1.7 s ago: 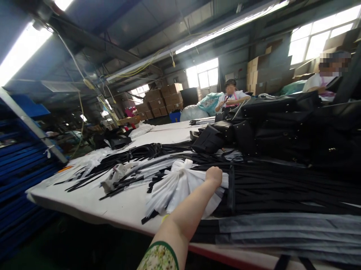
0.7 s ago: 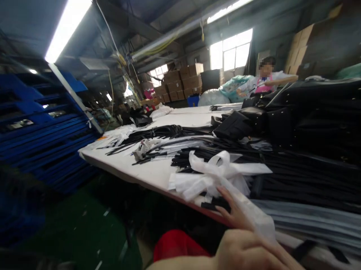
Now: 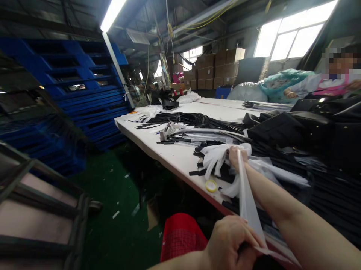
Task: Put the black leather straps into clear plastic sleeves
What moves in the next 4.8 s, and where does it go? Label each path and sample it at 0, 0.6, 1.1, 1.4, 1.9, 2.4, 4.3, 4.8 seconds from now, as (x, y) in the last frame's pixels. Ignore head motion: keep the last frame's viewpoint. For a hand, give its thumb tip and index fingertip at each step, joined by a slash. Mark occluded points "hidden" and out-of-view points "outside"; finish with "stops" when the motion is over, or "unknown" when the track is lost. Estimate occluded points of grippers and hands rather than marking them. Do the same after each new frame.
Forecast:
tied bundle of plastic sleeves: (231, 161) (232, 157) (241, 166) (241, 166) (241, 166) (237, 161) (239, 164) (239, 164)
clear plastic sleeve: (247, 199) (250, 225) (252, 245) (235, 230) (221, 228) (216, 217) (216, 207) (237, 211)
right hand: (227, 153)/(230, 149) (232, 150)/(232, 143) (244, 187)/(243, 177) (236, 243)/(229, 234) (229, 232)/(226, 235) (210, 163)/(207, 161) (327, 235)/(321, 227) (306, 169)/(303, 165)

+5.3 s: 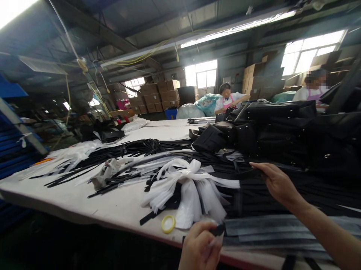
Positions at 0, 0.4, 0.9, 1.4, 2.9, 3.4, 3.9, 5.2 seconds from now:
clear plastic sleeve: (218, 238) (262, 237) outside outside outside outside outside outside
black leather strap: (257, 171) (279, 200) (265, 239) (277, 225) (270, 237) (277, 238) (285, 241) (257, 236)
left hand: (217, 246)/(220, 251) (273, 239)/(266, 237) outside outside outside outside outside (248, 259)/outside
right hand: (263, 174)/(251, 165) (297, 202)/(289, 184) (253, 245)/(242, 250) (234, 255)/(225, 260) (244, 259)/(235, 260) (263, 243)/(248, 244) (262, 259)/(248, 258) (254, 243)/(240, 238)

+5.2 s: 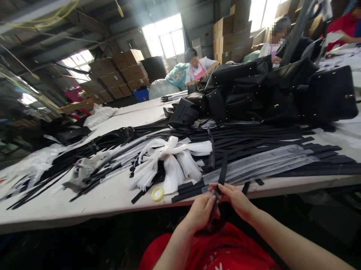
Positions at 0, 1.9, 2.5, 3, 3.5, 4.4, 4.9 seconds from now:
clear plastic sleeve: hidden hidden hidden (208, 148) (174, 132) (189, 197) outside
left hand: (215, 195)/(218, 210) (162, 200)/(161, 195) (169, 182)/(168, 176) (204, 145)/(206, 146) (174, 125)/(175, 127) unknown

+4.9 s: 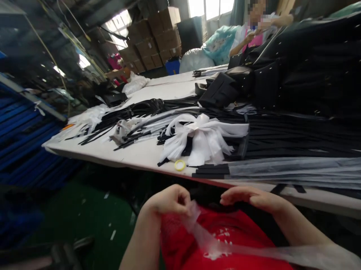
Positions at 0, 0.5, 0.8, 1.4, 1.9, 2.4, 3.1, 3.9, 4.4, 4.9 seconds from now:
clear plastic sleeve: (226, 248) (220, 205) (199, 206) (195, 192) (261, 169) (313, 196) (238, 218) (222, 196) (229, 206) (247, 190)
black leather strap: hidden hidden hidden hidden (354, 154) outside (306, 185) (300, 181) (281, 182) (256, 187)
left hand: (194, 221)/(186, 215) (203, 172)/(200, 173) (152, 167)/(148, 171) (201, 185)/(199, 190) (258, 170)/(259, 171) (305, 196)/(297, 196) (255, 210)/(251, 213) (230, 196)/(224, 197) (242, 194)/(240, 201) (241, 184)/(239, 195)
right hand: (251, 203)/(223, 200) (215, 206)/(213, 209) (240, 201)/(236, 199) (277, 143)/(266, 138) outside/(346, 148) unknown

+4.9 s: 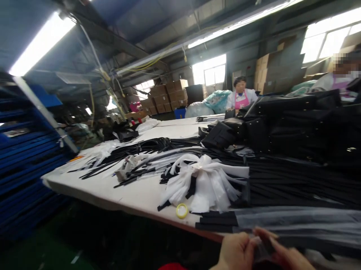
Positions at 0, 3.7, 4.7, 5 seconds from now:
clear plastic sleeve: hidden (242, 165) (235, 197) (236, 213)
left hand: (252, 239)/(253, 257) (240, 166)/(238, 165) (273, 241)/(276, 235) outside

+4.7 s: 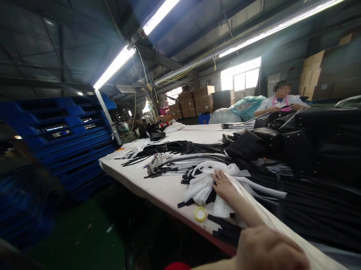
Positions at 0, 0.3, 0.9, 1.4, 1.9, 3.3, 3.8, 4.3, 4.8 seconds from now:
clear plastic sleeve: (262, 211) (261, 226) outside (242, 257) (242, 266) outside outside outside outside
black leather strap: hidden hidden hidden hidden (296, 226) (325, 249) (273, 244) (308, 241) (283, 248)
left hand: outside/(314, 268) outside (236, 249)/(236, 250) (246, 251)/(240, 251) (251, 261)/(241, 264) outside outside outside outside
right hand: (215, 185)/(212, 175) (219, 194)/(215, 183) (260, 268)/(253, 259) outside (294, 231)/(284, 221) (318, 230)/(309, 221) (263, 261)/(255, 259) (291, 247)/(279, 238) (276, 244)/(264, 236)

